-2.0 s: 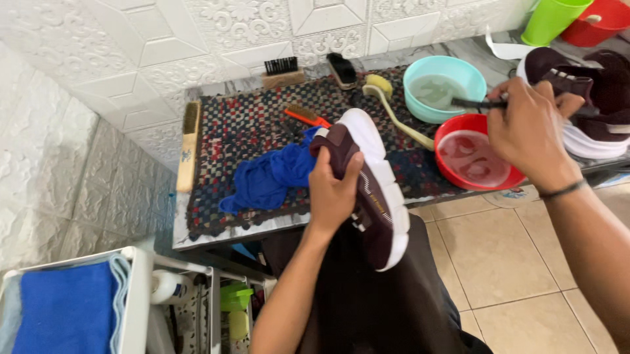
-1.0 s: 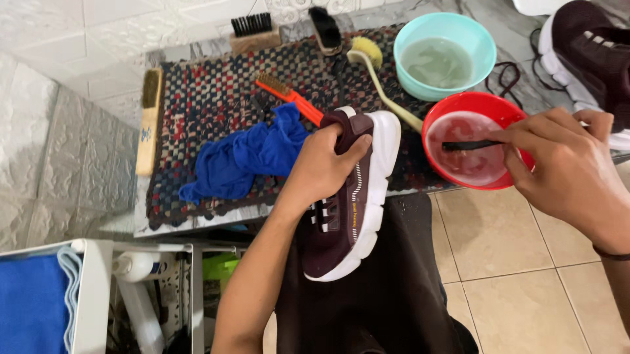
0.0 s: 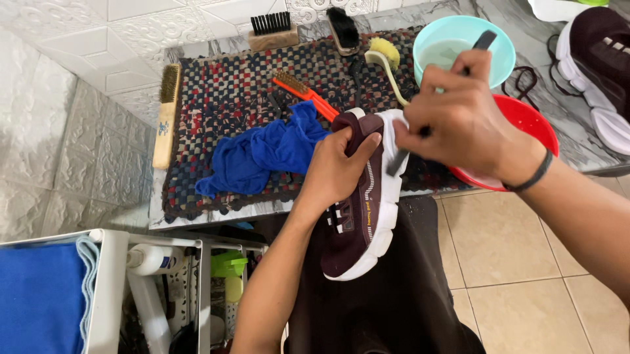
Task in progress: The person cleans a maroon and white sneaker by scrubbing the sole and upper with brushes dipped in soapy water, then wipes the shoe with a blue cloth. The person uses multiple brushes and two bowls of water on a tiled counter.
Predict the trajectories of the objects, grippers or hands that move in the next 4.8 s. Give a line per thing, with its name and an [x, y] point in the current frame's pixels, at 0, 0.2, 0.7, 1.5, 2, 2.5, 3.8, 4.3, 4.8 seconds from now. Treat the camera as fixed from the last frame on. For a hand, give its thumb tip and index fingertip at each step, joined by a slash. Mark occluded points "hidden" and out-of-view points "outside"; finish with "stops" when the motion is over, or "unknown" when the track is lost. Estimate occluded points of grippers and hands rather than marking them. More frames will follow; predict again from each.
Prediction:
maroon and white sneaker: [364, 197] [363, 197] [365, 197] [364, 198] [364, 196] [366, 195] [340, 191] [326, 195] [203, 232]
slim black brush: [438, 106] [441, 92] [418, 97] [427, 122] [424, 142] [433, 150] [453, 134] [420, 152] [402, 131]
left hand: [376, 141]/[362, 163] [375, 142]/[367, 161] [374, 142]/[352, 164] [375, 143]/[357, 167] [373, 143]/[348, 168] [365, 146]/[341, 173] [321, 176]/[324, 190] [297, 176]/[297, 199] [159, 227]/[158, 217]
right hand: [396, 123]/[432, 141] [399, 115]/[425, 132] [388, 122]/[400, 144] [401, 134]/[423, 157] [396, 150]/[420, 173] [409, 151]/[429, 180] [425, 128]/[441, 157] [390, 140]/[415, 176] [330, 133]/[327, 110]

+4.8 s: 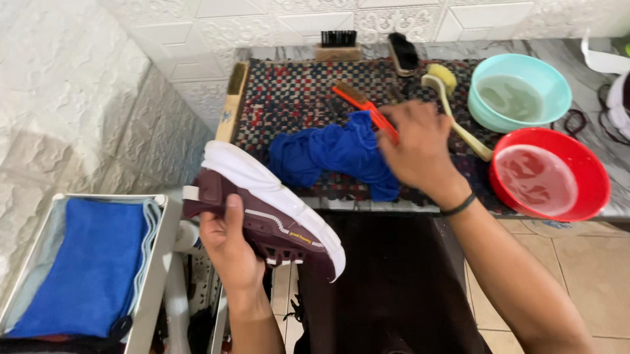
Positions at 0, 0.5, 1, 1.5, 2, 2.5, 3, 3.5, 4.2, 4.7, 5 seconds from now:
maroon and white sneaker: [266, 211] [314, 192] [307, 170] [313, 155] [335, 167] [308, 152] [218, 176] [213, 226] [262, 220] [312, 208] [312, 201]
slim black brush: [453, 147] [439, 129] [426, 114] stops
blue cloth: [356, 152] [374, 143] [422, 245] [403, 228] [396, 211] [377, 200] [422, 176] [366, 137] stops
blue cloth: [295, 157] [295, 157] [295, 157] [295, 157] [295, 157] [295, 157] [295, 157] [290, 161] [600, 331] [570, 315] outside
left hand: [231, 199]/[229, 190] [311, 189]/[302, 179] [310, 188]/[305, 174] [310, 157]/[302, 148] [326, 170]/[321, 167] [300, 180]/[283, 161] [157, 186]/[143, 161] [158, 237]/[135, 212] [214, 216]/[196, 179] [273, 193]/[255, 157] unknown
right hand: [385, 143]/[386, 122] [391, 152]/[392, 129] [429, 247]/[430, 228] [403, 243]/[398, 207] [397, 241]/[399, 212] [408, 246]/[397, 234] [426, 188]/[436, 162] [302, 179]/[292, 158] outside/[615, 295] [596, 320]/[598, 318] outside

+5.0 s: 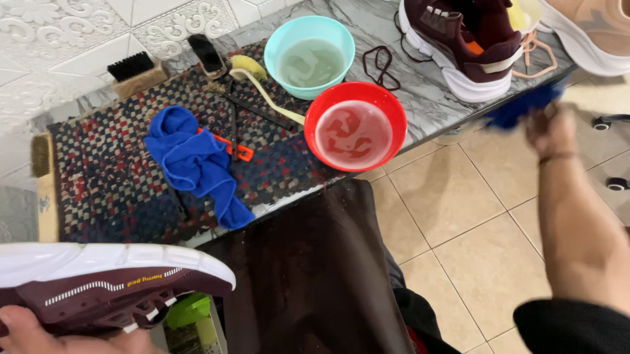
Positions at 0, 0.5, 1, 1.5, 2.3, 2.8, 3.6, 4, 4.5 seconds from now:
maroon and white sneaker: [91, 288] [97, 272] [73, 296] [67, 311] [91, 293] [125, 250] outside [1, 319] [40, 290]
blue cloth: [195, 162] [195, 162] [195, 162] [176, 153] [367, 298] [215, 233] [244, 268] [207, 274] [228, 247]
right hand: [552, 99]/[548, 95] [457, 196]/[436, 192] [210, 214]/[207, 201] [171, 107]/[174, 90] [381, 253]/[391, 252] [227, 268]/[191, 247] [227, 268]/[230, 244] [209, 304]/[211, 293] [219, 274]/[214, 228]

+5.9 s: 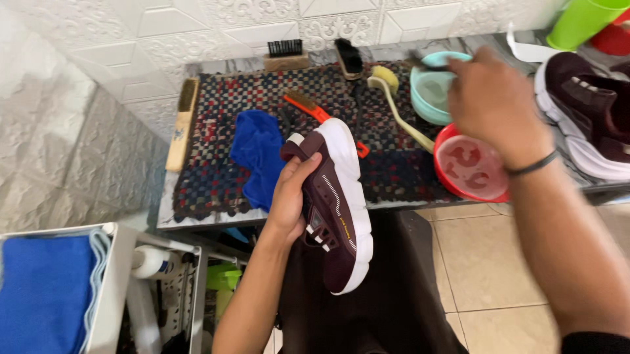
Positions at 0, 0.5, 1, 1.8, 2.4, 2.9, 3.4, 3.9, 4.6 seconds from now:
maroon and white sneaker: [335, 205] [349, 213] [349, 210] [352, 214] [351, 215] [353, 211] [346, 192] [341, 202] [355, 212]
slim black brush: [458, 69] [505, 98] [507, 152] [414, 109] [397, 116] [404, 125] [428, 152] [439, 135] [429, 164]
left hand: [319, 161]/[327, 154] [345, 171]/[350, 180] [350, 165]/[360, 165] [360, 176]/[343, 192] [360, 175]/[335, 191] [349, 176]/[329, 199] [338, 192]/[336, 171] [322, 199]/[310, 173] [335, 192]/[337, 173]
right hand: [457, 89]/[450, 67] [518, 115]/[505, 96] [529, 172]/[509, 151] [390, 128]/[413, 144] [382, 138]/[392, 161] [383, 145]/[392, 167] [407, 138]/[419, 167] [426, 118]/[440, 146] [404, 146]/[422, 175]

